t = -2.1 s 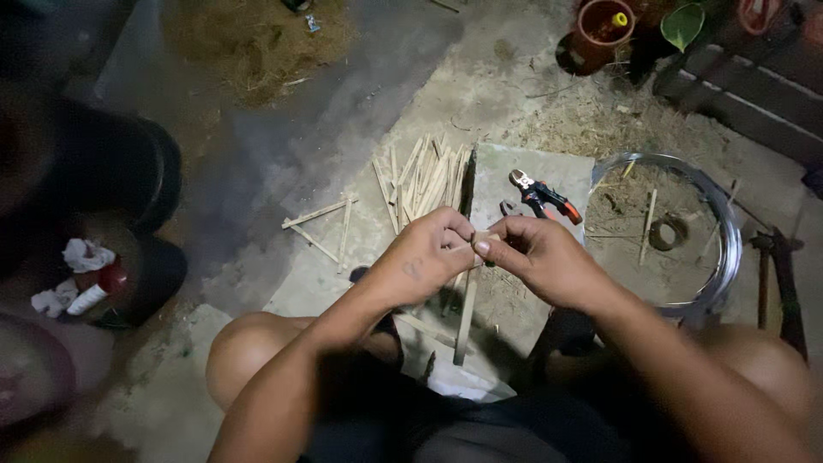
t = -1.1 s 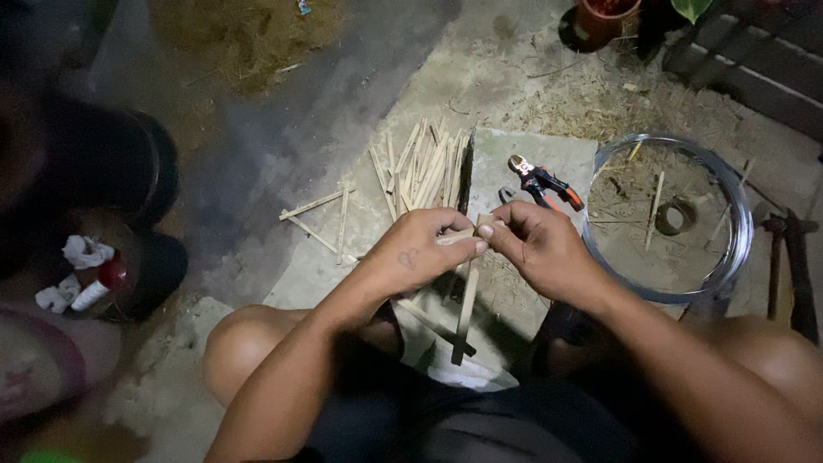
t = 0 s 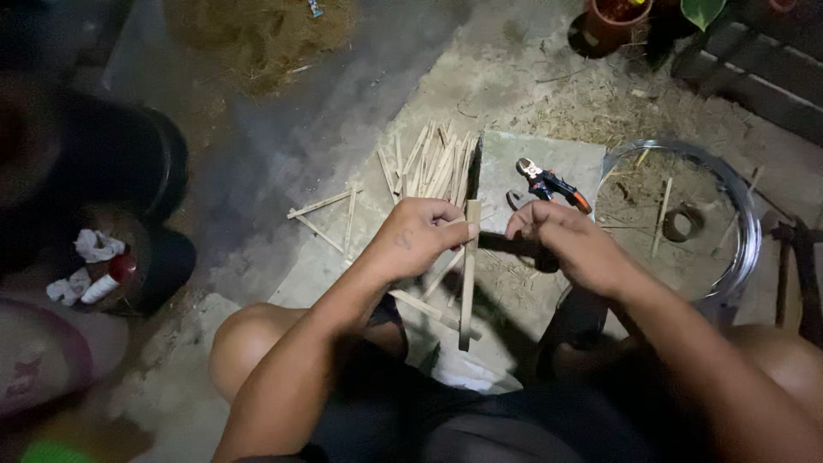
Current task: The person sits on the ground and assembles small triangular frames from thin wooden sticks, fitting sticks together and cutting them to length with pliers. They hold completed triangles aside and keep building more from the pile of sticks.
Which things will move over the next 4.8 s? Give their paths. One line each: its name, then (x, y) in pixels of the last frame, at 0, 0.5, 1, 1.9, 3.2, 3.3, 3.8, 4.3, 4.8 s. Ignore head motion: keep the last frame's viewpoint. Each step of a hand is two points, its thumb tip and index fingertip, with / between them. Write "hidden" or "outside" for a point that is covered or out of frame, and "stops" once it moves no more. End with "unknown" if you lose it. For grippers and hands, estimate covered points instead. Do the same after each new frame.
wooden stick triangle frame: (468, 283) (469, 285) (475, 289) (476, 290) (467, 293) (467, 293) (462, 294) (468, 320) (458, 309)
thin metal tie wire: (495, 220) (499, 232) (496, 219) (489, 235) (485, 246) (483, 247) (491, 252) (483, 250) (498, 241)
left hand: (472, 229)/(464, 235) (471, 240)/(463, 246) (474, 231)/(469, 242) (479, 239)/(469, 251) (476, 244)/(469, 242) (477, 244)/(470, 243) (469, 243)/(465, 240) (485, 285)/(478, 280) (470, 265)/(467, 264)
right hand: (531, 232)/(519, 240) (527, 217)/(518, 240) (513, 213)/(516, 217) (494, 247)/(497, 250) (491, 249)/(494, 258) (488, 251)/(493, 261) (511, 262)/(508, 265) (493, 245)/(493, 239) (520, 231)/(517, 237)

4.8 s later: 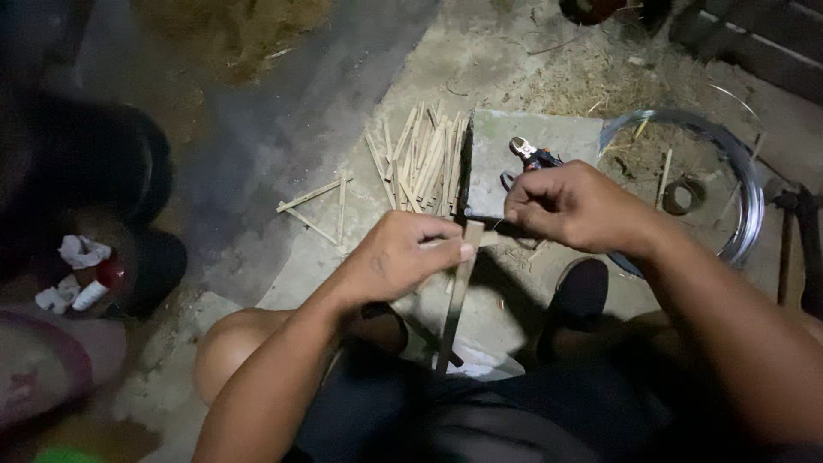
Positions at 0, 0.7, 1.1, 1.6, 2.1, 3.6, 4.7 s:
wooden stick triangle frame: (457, 298) (448, 303) (449, 276) (454, 300) (452, 325) (460, 309) (474, 272)
thin metal tie wire: (495, 225) (476, 239) (479, 236) (488, 254) (476, 273) (481, 242) hidden
left hand: (467, 253)/(464, 251) (475, 268)/(469, 261) (462, 234)/(460, 228) (462, 244)/(456, 252) (464, 278)/(462, 278) (469, 244)/(470, 249) (455, 220)/(457, 235)
right hand: (517, 214)/(514, 220) (502, 248)/(491, 229) (495, 261)/(492, 246) (504, 265)/(501, 262) (493, 265)/(485, 266) (489, 261)/(488, 253) (479, 248)/(476, 231)

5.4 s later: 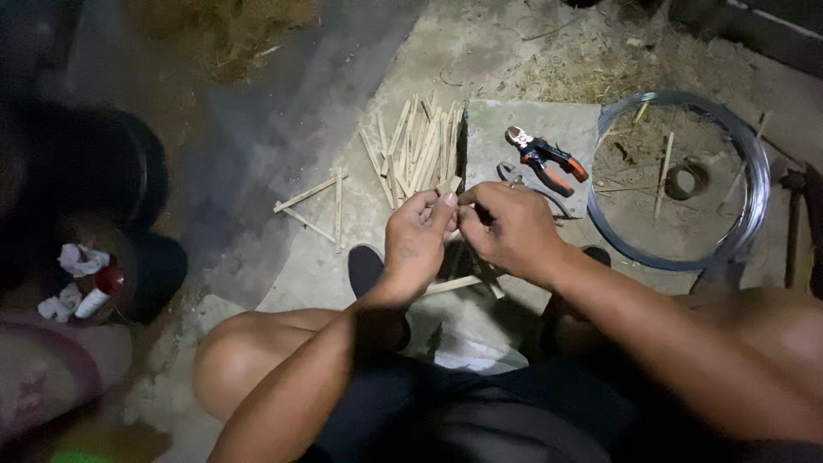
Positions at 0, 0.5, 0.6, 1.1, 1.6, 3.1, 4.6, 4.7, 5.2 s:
wooden stick triangle frame: (471, 260) (468, 265) (468, 268) (468, 271) (469, 269) (470, 232) (441, 249) stops
orange and black cutting pliers: (540, 154) (540, 154) (540, 154) (540, 154) (540, 154) (538, 155) (468, 240) stops
left hand: (451, 197)/(456, 207) (445, 201)/(457, 215) (444, 203)/(457, 219) (452, 203)/(462, 218) (457, 197)/(468, 213) (436, 188)/(437, 207) (439, 194)/(436, 168) stops
right hand: (465, 212)/(466, 204) (460, 216)/(465, 207) (458, 219)/(468, 210) (460, 216)/(471, 205) (467, 209)/(475, 190) (533, 180)/(556, 144) (466, 284)/(454, 272) (464, 285)/(452, 273) (464, 278)/(451, 263)

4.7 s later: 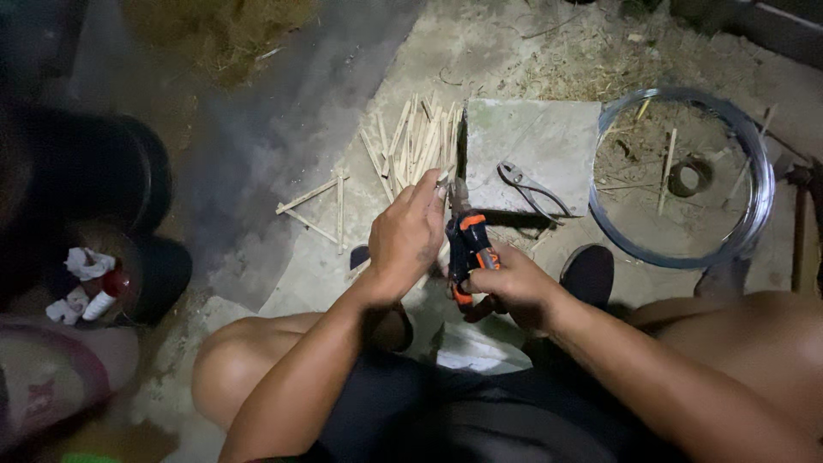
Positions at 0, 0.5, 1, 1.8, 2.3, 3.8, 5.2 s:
wooden stick triangle frame: (440, 251) (441, 251) (438, 253) (462, 254) (450, 239) (447, 246) (447, 223)
orange and black cutting pliers: (468, 240) (465, 238) (467, 238) (553, 153) (557, 158) stops
gray metal slip-joint pliers: (525, 186) (525, 186) (525, 186) (525, 186) (512, 178) (485, 174) (474, 184)
left hand: (439, 195)/(437, 169) (438, 197)/(436, 170) (439, 194)/(435, 168) (440, 202)/(436, 219) (437, 198)/(439, 192) (454, 204)/(453, 192) (434, 180)/(436, 175)
right hand: (464, 286)/(453, 273) (464, 278)/(452, 263) (468, 277)/(456, 260) (544, 170)/(574, 150) (537, 194)/(543, 180) (479, 185)/(478, 199) (526, 217)/(513, 198)

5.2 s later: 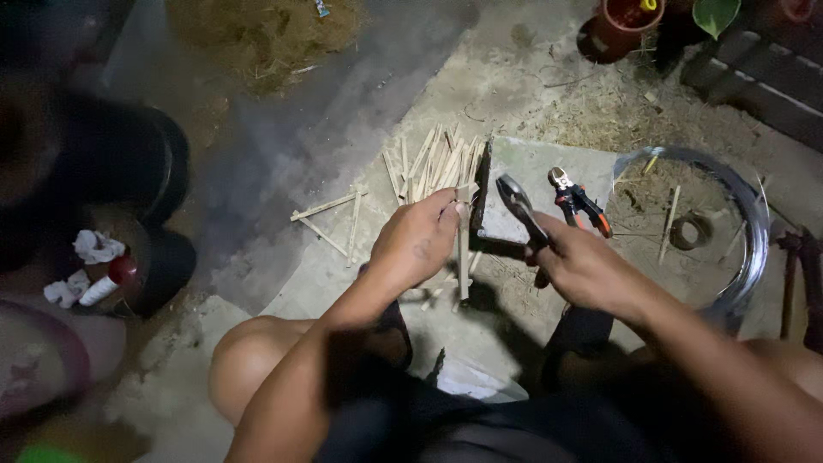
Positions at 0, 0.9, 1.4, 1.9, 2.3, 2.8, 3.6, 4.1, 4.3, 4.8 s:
wooden stick triangle frame: (463, 250) (449, 263) (445, 267) (440, 271) (408, 272) (395, 243) (449, 256) (449, 261) (447, 259) (405, 237)
gray metal slip-joint pliers: (525, 216) (503, 239) (502, 239) (497, 243) (492, 242) (508, 262) (497, 224) (492, 222) (489, 221) (501, 245)
left hand: (456, 208)/(457, 203) (458, 215)/(460, 213) (457, 224)/(457, 218) (453, 231)/(458, 221) (451, 229)/(454, 217) (447, 227)/(458, 205) (454, 208)/(449, 207) (450, 206)/(450, 203) (451, 207)/(449, 206) (456, 217)/(463, 189)
right hand: (538, 253)/(525, 233) (521, 267)/(508, 223) (525, 275)/(499, 216) (529, 280)/(498, 222) (524, 277)/(498, 221) (508, 280)/(485, 284) (534, 268)/(510, 204) (531, 254)/(507, 203) (526, 252)/(502, 205) (506, 270)/(493, 267)

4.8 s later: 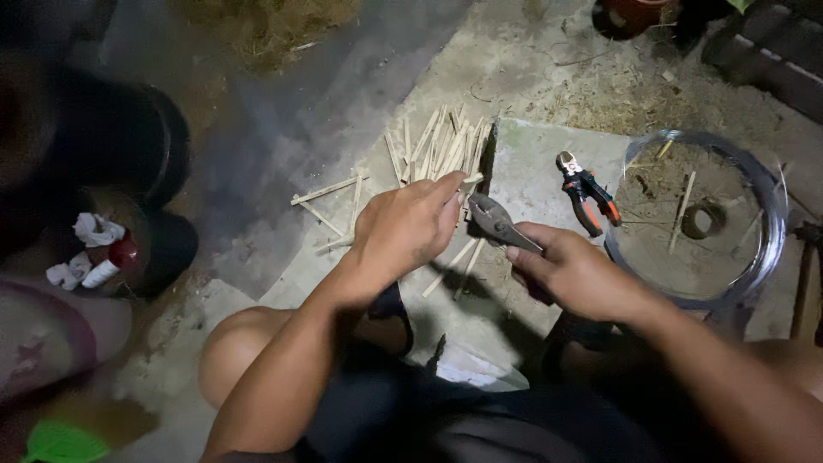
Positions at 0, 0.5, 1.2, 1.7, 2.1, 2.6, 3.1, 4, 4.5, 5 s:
wooden stick triangle frame: (405, 224) (416, 221) (451, 246) (419, 229) (410, 223) (448, 251) (447, 255) (413, 220) (451, 217) (462, 251)
gray metal slip-joint pliers: (504, 231) (506, 237) (490, 209) (488, 213) (502, 233) (497, 212) (491, 213) (506, 239) (502, 230) (499, 208)
left hand: (458, 203)/(466, 174) (459, 196)/(463, 175) (455, 195)/(454, 191) (450, 199)/(450, 180) (452, 196)/(455, 172) (448, 202)/(449, 203) (448, 203)/(447, 207) (456, 213)/(466, 179) (449, 194)/(452, 182) (451, 198)/(452, 200)
right hand: (509, 258)/(496, 254) (513, 261)/(491, 254) (526, 245)/(509, 189) (516, 244)/(504, 214) (503, 255)/(488, 258) (539, 243)/(511, 189) (531, 243)/(507, 193) (510, 259)/(489, 263) (509, 265)/(489, 233) (543, 242)/(514, 189)

